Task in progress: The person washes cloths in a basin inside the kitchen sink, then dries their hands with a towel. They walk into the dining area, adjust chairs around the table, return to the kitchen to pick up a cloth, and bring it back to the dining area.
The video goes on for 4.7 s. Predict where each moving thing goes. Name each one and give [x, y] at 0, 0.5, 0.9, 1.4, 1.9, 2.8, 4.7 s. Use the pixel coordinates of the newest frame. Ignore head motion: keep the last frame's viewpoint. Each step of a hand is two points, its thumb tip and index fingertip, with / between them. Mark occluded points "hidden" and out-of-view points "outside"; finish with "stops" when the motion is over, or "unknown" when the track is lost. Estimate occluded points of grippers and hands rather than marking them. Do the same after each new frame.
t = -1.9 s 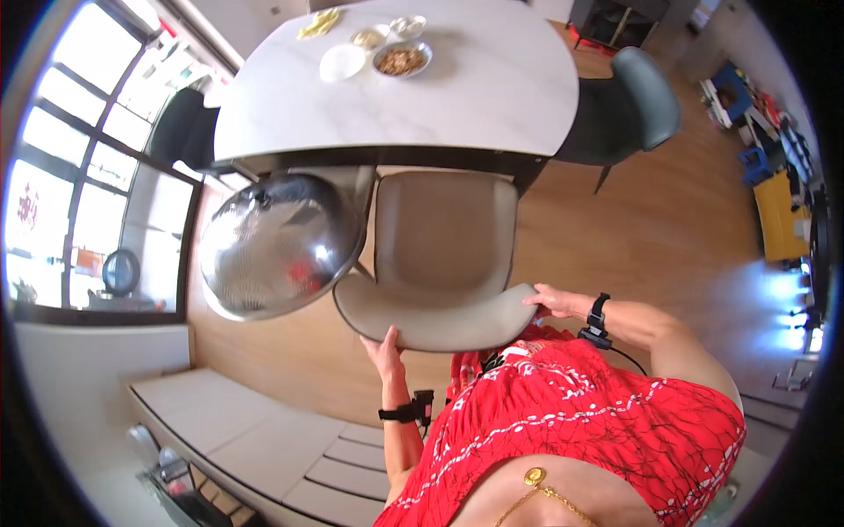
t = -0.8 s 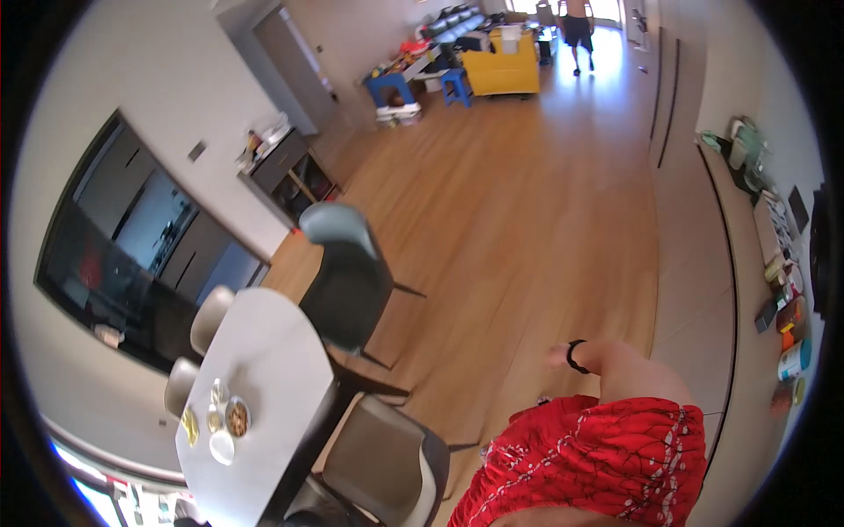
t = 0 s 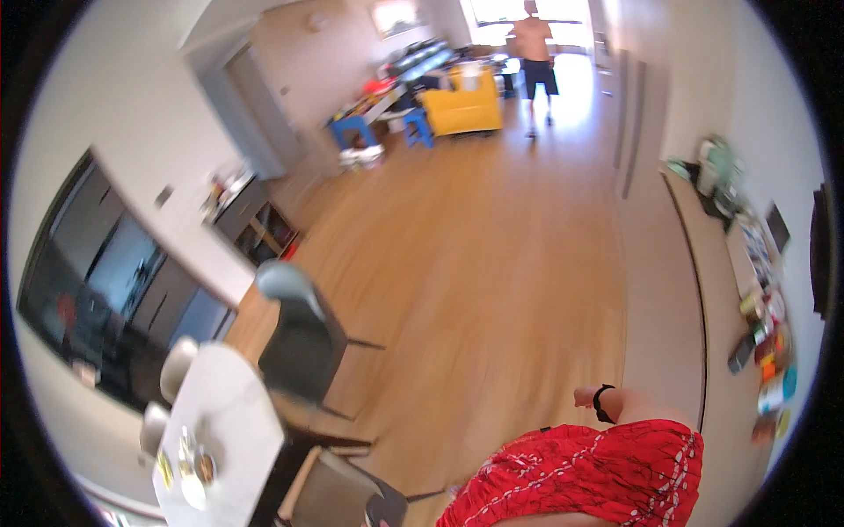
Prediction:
left hand: [379, 491]/[361, 487] outside outside outside outside outside [320, 252]/[310, 257]
right hand: [573, 407]/[581, 405] [563, 422]/[564, 418] [548, 446]/[551, 444] [549, 470]/[551, 467] [485, 504]/[478, 496] [505, 455]/[504, 449] [406, 200]/[408, 201]

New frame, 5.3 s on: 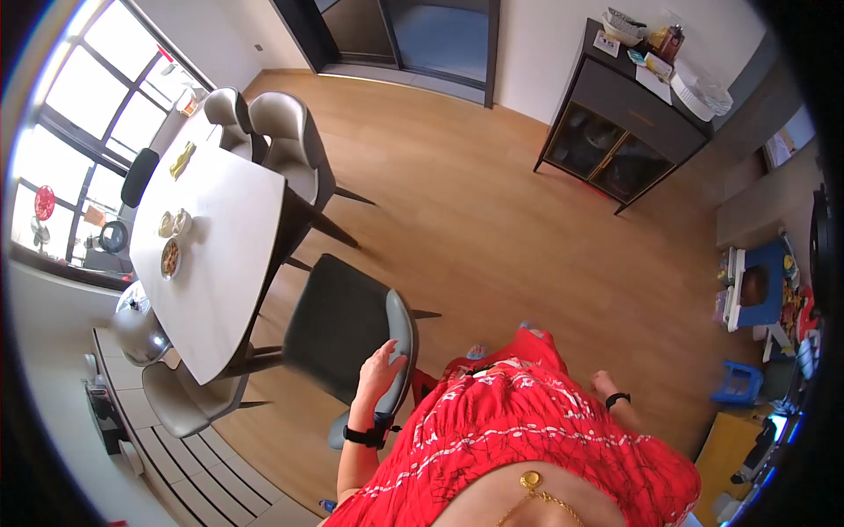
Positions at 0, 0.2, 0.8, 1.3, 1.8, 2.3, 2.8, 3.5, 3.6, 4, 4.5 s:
left hand: [403, 359]/[393, 342] [415, 310]/[405, 297] [411, 182]/[404, 189] [389, 51]/[384, 48] [385, 21]/[379, 22] outside outside outside outside outside outside
right hand: [591, 381]/[590, 383] [601, 352]/[600, 355] outside outside outside outside outside outside outside outside outside

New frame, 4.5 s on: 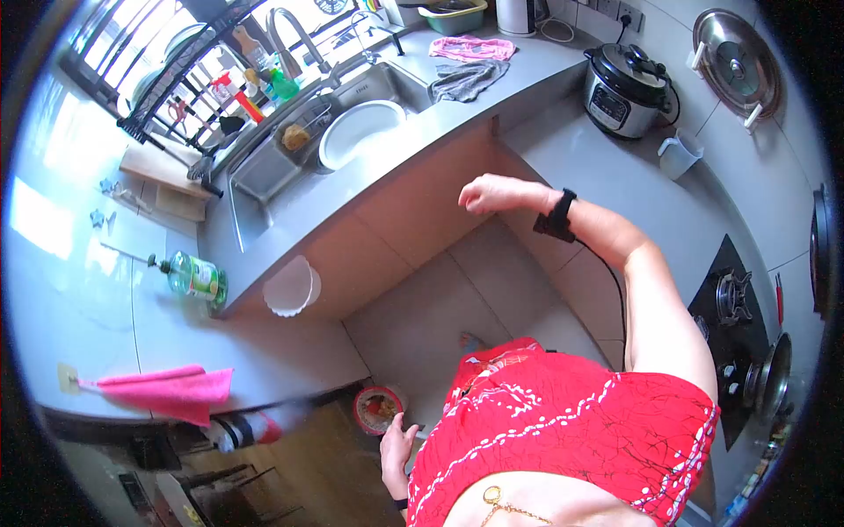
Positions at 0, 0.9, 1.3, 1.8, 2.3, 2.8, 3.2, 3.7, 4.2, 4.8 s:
pink cleaning cloth with holes: [471, 49] [478, 55] [413, 9] outside outside hidden hidden outside outside outside
left hand: [415, 428]/[399, 416] [418, 320]/[397, 319] [422, 339]/[398, 338] [468, 516]/outside outside outside unknown
right hand: [470, 208]/[464, 204] [517, 56]/[524, 56] [418, 1]/[413, 3] outside/[416, 526] outside unknown

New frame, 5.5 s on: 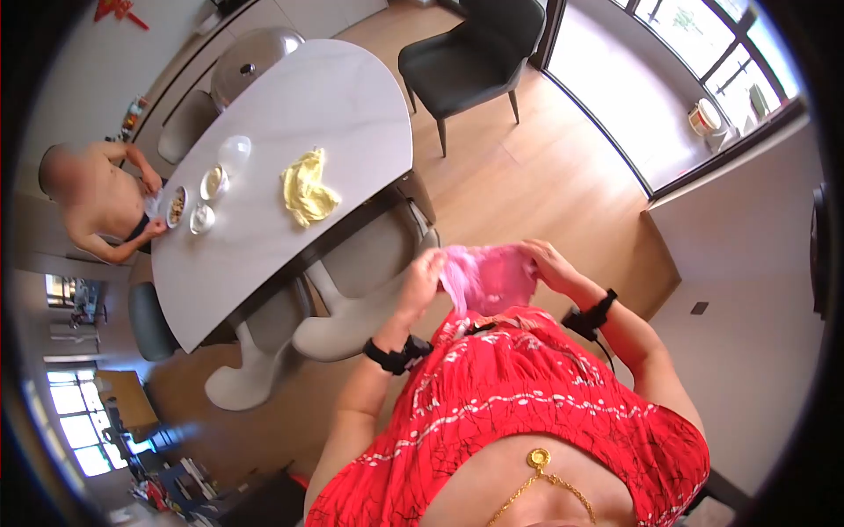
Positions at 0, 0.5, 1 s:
pink cleaning cloth with holes: [488, 277] [462, 117] [435, 63]
left hand: [443, 258]/[446, 258] [457, 107]/[451, 109] [412, 81]/[406, 87]
right hand: [524, 252]/[514, 252] [485, 90]/[472, 101] [428, 52]/[419, 59]

